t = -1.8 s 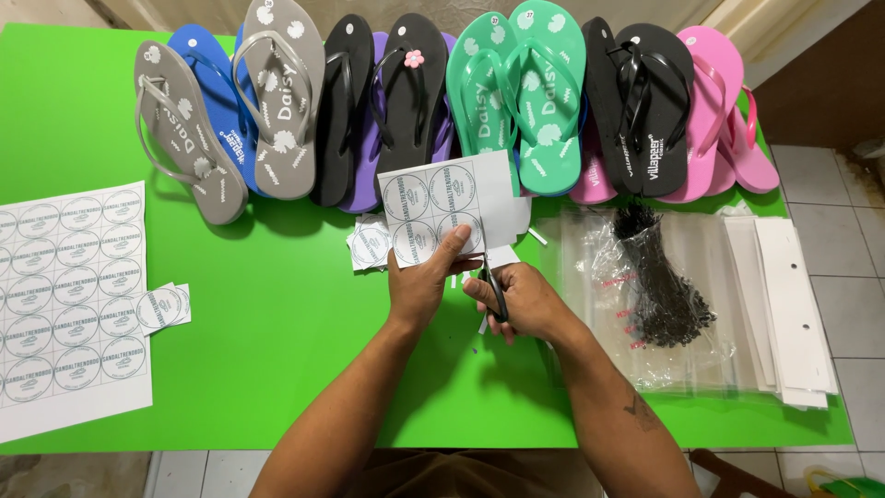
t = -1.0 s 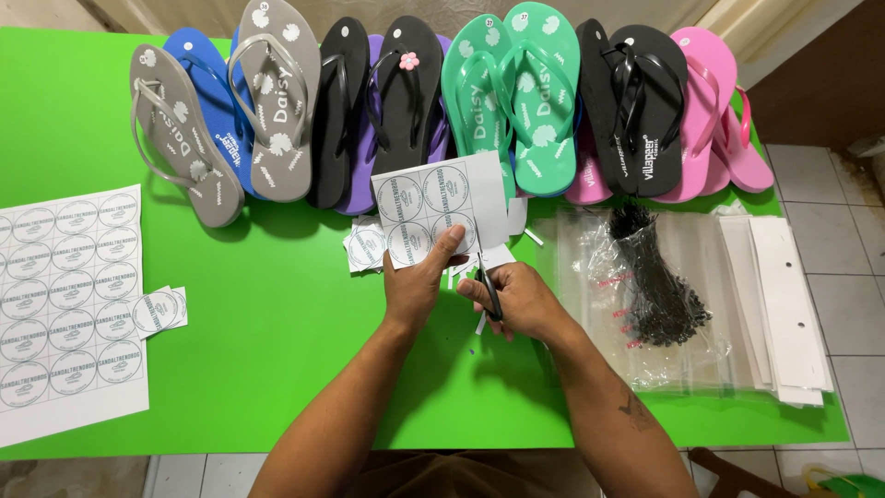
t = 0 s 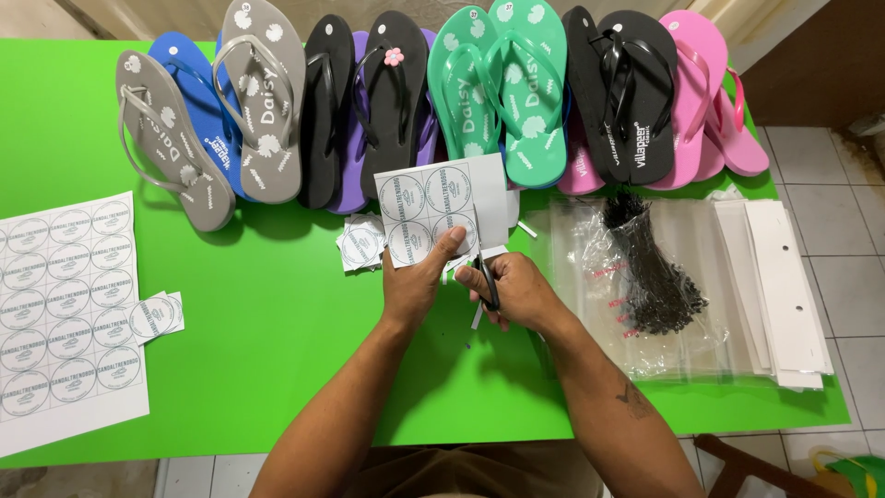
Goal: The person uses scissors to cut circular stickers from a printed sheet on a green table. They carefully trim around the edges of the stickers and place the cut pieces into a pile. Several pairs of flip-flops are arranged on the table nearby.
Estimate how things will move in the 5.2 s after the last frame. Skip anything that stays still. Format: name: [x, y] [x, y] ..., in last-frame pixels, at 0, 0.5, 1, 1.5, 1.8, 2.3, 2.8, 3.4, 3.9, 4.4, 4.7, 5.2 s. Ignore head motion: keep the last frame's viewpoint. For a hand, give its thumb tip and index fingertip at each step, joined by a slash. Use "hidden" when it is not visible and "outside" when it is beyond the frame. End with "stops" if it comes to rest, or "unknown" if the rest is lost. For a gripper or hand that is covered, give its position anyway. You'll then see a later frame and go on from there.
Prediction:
small sheet with four round stickers: [437, 210] [436, 212] [444, 220] [444, 220] [443, 220] [441, 219] [452, 223] [451, 222] [450, 224] [449, 223] [455, 226] [457, 227]
left hand: [462, 228]/[449, 217] [456, 220]/[441, 212] [463, 227]/[449, 232] [465, 226]/[451, 229] [464, 229]/[451, 227] [463, 226]/[449, 220] [478, 231]/[466, 240] [474, 228]/[459, 241] [474, 229]/[459, 235] [475, 228]/[461, 240] [478, 232]/[465, 248] [481, 233]/[469, 256]
right hand: [454, 268]/[474, 301] [448, 274]/[468, 302] [456, 267]/[472, 298] [455, 265]/[471, 297] [454, 264]/[473, 298] [451, 265]/[470, 299] [463, 255]/[477, 290] [460, 259]/[477, 291] [459, 259]/[478, 291] [458, 259]/[477, 290] [462, 255]/[479, 286] [464, 253]/[480, 287]

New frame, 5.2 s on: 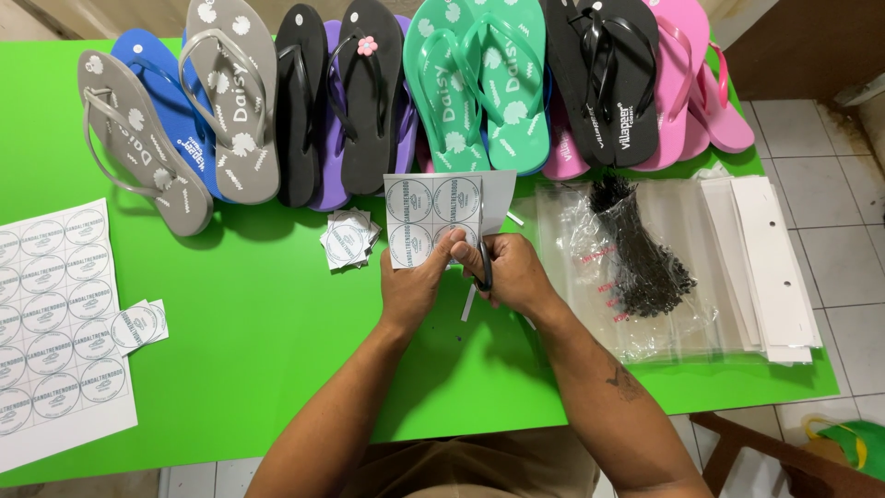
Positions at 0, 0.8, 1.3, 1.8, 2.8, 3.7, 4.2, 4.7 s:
black-handled scissors: [483, 252] [482, 252] [487, 248] [487, 248] [493, 239] [514, 233] [511, 232] [462, 272]
small sheet with four round stickers: [441, 219] [441, 220] [446, 221] [446, 221] [444, 221] [451, 196] [439, 199] [393, 188]
left hand: [466, 223]/[455, 247] [461, 226]/[453, 242] [468, 230]/[457, 245] [469, 231]/[459, 240] [482, 233]/[468, 243] [468, 235]/[459, 244] [459, 232]/[454, 235] [424, 210]/[422, 204]
right hand: [450, 244]/[469, 279] [450, 244]/[469, 278] [455, 240]/[470, 275] [454, 239]/[469, 275] [462, 232]/[481, 269] [467, 233]/[477, 247] [466, 235]/[478, 251] [437, 276]/[455, 296]

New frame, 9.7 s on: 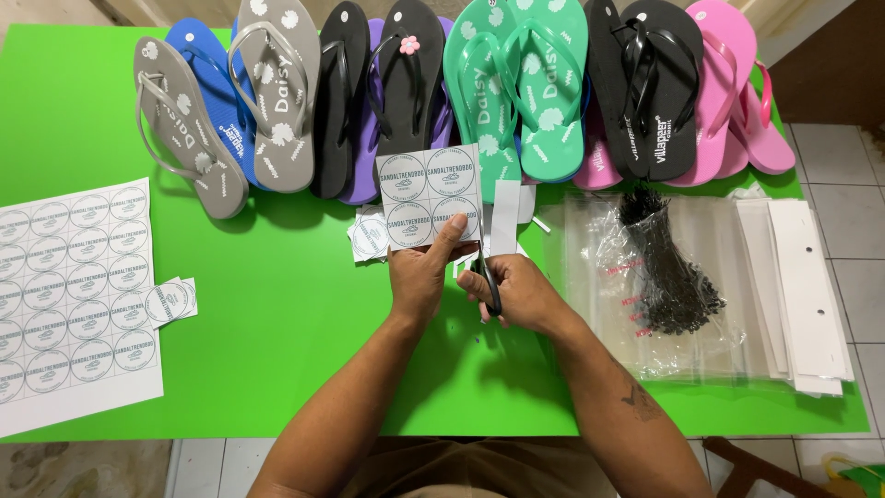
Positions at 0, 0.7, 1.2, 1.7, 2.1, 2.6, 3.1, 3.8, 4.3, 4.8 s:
black-handled scissors: [487, 274] [500, 265] [498, 265] [497, 263] [503, 259] [503, 259] [502, 259] [508, 256] stops
small sheet with four round stickers: [430, 196] [450, 205] [448, 205] [447, 204] [457, 208] [457, 208] [457, 209] [464, 212] stops
left hand: [464, 219]/[456, 211] [482, 227]/[472, 219] [480, 226]/[470, 215] [479, 228]/[467, 215] [486, 234]/[478, 226] [487, 233]/[480, 227] [487, 230]/[480, 226] [491, 235]/[485, 233] [490, 236]/[483, 232] [496, 242]/[487, 236]
right hand: [455, 271]/[472, 299] [467, 256]/[481, 290] [466, 255]/[483, 292] [466, 256]/[482, 293] [471, 251]/[486, 288] [472, 248]/[486, 288] [472, 247]/[485, 288] [478, 241]/[488, 282] stops

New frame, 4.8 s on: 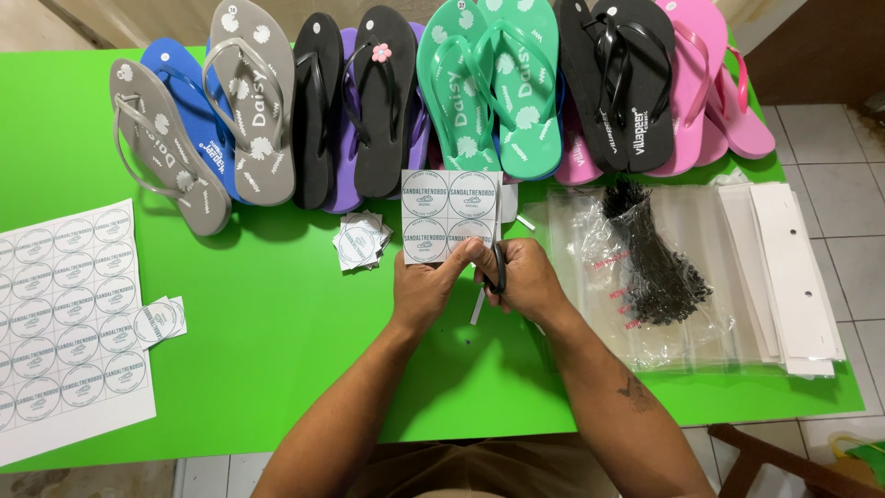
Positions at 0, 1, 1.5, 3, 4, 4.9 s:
black-handled scissors: [498, 253] [500, 250] [503, 249] [511, 238] [475, 277] [472, 275]
small sheet with four round stickers: [451, 217] [453, 218] [456, 220] [437, 182] [457, 192] [454, 189]
left hand: [482, 243]/[473, 238] [486, 241]/[477, 235] [493, 240]/[483, 238] [418, 212]/[418, 220] [438, 220]/[437, 233] [436, 220]/[435, 231]
right hand: [467, 241]/[480, 283] [470, 238]/[486, 281] [473, 235]/[488, 279] [490, 225]/[486, 263] [447, 279]/[463, 310] [442, 274]/[462, 311]

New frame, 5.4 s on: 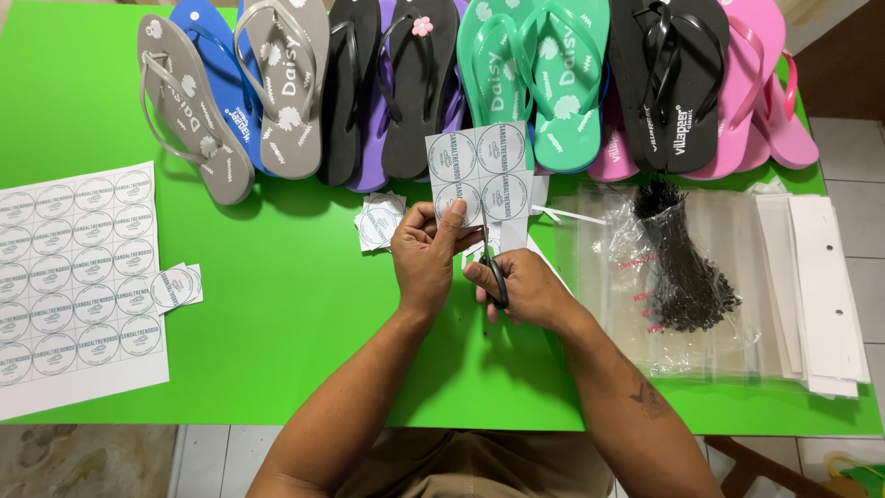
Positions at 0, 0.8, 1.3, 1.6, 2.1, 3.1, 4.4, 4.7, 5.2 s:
small sheet with four round stickers: [477, 174] [469, 180] [475, 180] [473, 179] [479, 183] [484, 188] [481, 200] [480, 201] [474, 206]

